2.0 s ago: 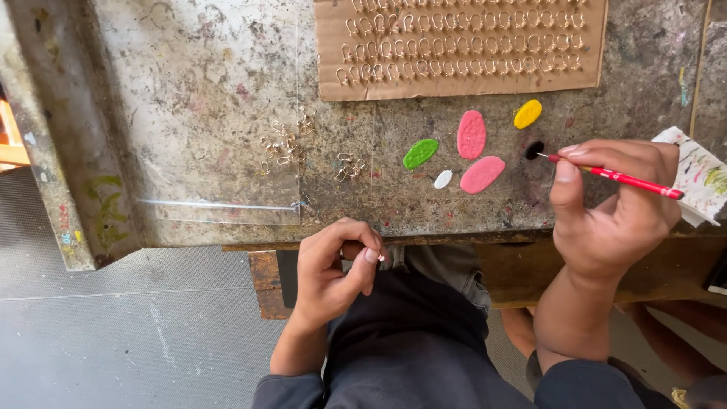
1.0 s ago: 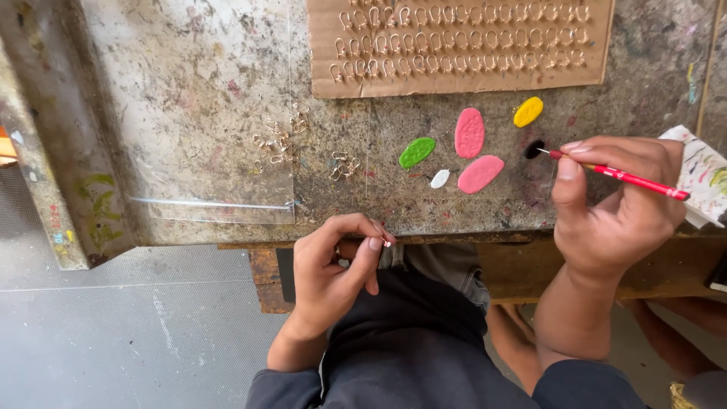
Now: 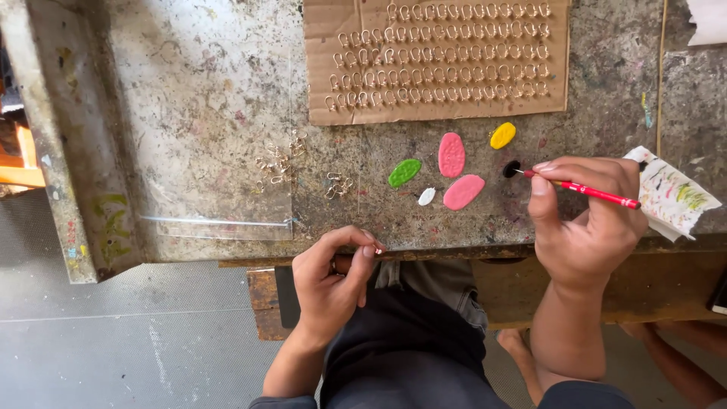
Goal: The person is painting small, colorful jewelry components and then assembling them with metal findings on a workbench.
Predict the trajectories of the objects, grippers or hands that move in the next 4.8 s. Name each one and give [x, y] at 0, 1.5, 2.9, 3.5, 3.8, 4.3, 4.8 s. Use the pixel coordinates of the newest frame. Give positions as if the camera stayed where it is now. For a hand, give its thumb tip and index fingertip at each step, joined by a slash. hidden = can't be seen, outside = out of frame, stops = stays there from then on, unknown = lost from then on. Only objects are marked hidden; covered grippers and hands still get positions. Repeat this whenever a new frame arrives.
red fine-tipped paintbrush: [577, 187] [431, 269] [427, 269] [579, 221] [580, 192] [577, 193] [439, 278]
right hand: [542, 173]/[549, 176] [389, 256]/[397, 256] [380, 254]/[394, 258] [537, 196]/[550, 195] [535, 173]/[547, 175] [531, 174]/[543, 177] [385, 264]/[401, 264]

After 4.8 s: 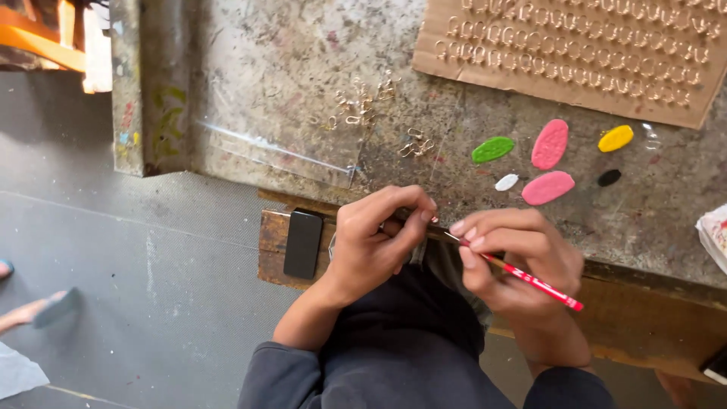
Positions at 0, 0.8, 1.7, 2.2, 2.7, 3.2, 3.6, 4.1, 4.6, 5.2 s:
red fine-tipped paintbrush: [513, 270] [489, 264] [486, 266] [485, 265] [527, 284] outside [697, 214] [702, 210] [695, 207] [686, 207]
left hand: [422, 206]/[429, 203] [426, 208]/[430, 205] [424, 208]/[429, 208] [424, 209]/[429, 206] [427, 207]/[430, 206] [426, 207]/[430, 215] [429, 209]/[434, 215] stops
right hand: [454, 240]/[472, 245] [450, 237]/[458, 240] [446, 240]/[456, 240] [445, 241]/[456, 242] [483, 256]/[502, 256] [686, 215]/[710, 216] [654, 187]/[660, 189] [659, 184]/[667, 186] [655, 180]/[658, 182] [648, 181]/[652, 183]

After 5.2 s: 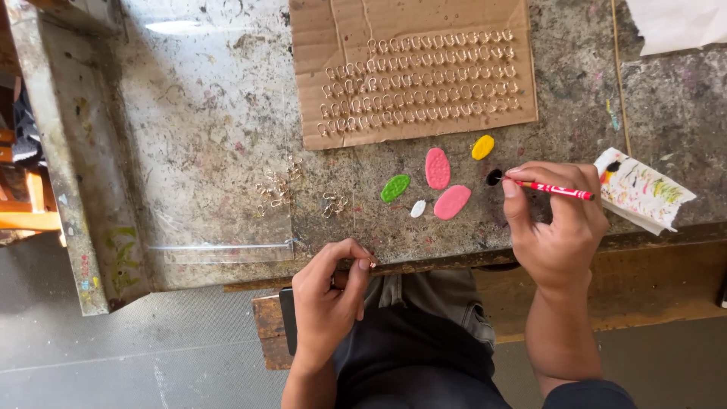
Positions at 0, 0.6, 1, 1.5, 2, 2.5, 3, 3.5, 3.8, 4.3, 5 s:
red fine-tipped paintbrush: [545, 187] [471, 283] [422, 284] [422, 282] [420, 283] stops
right hand: [510, 177]/[516, 177] [424, 275]/[430, 275] [383, 270]/[390, 274] [383, 270]/[391, 270] [384, 270]/[388, 271] [383, 268]/[389, 268] [380, 265]/[387, 268] [380, 268]/[386, 269] stops

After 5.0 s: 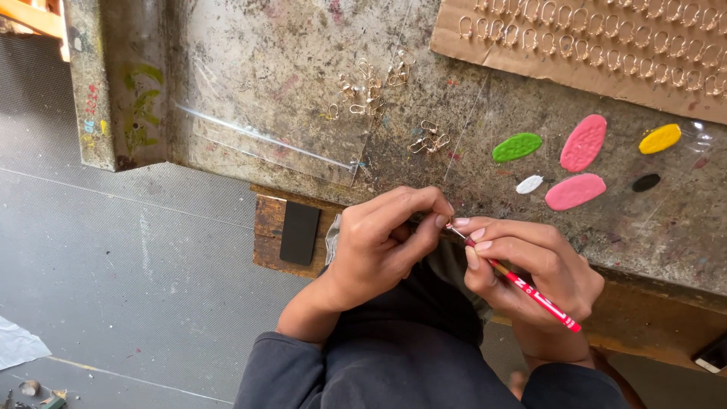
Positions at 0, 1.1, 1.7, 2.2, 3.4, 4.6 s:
red fine-tipped paintbrush: [515, 279] [568, 313] outside outside [513, 282] [512, 283]
right hand: [470, 246]/[480, 250] [522, 263]/[533, 274] [695, 202]/[700, 206] [704, 208]/[706, 210] [468, 246]/[480, 251] [466, 251]/[479, 251]

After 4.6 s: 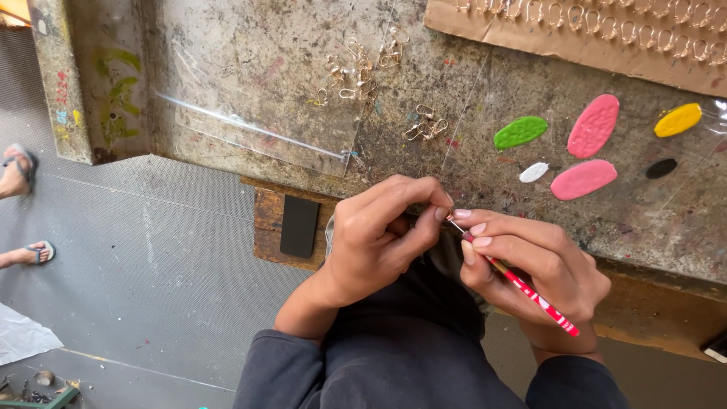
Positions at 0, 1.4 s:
red fine-tipped paintbrush: [515, 279] [536, 306]
right hand: [465, 246]/[479, 245] [488, 265]/[516, 278]

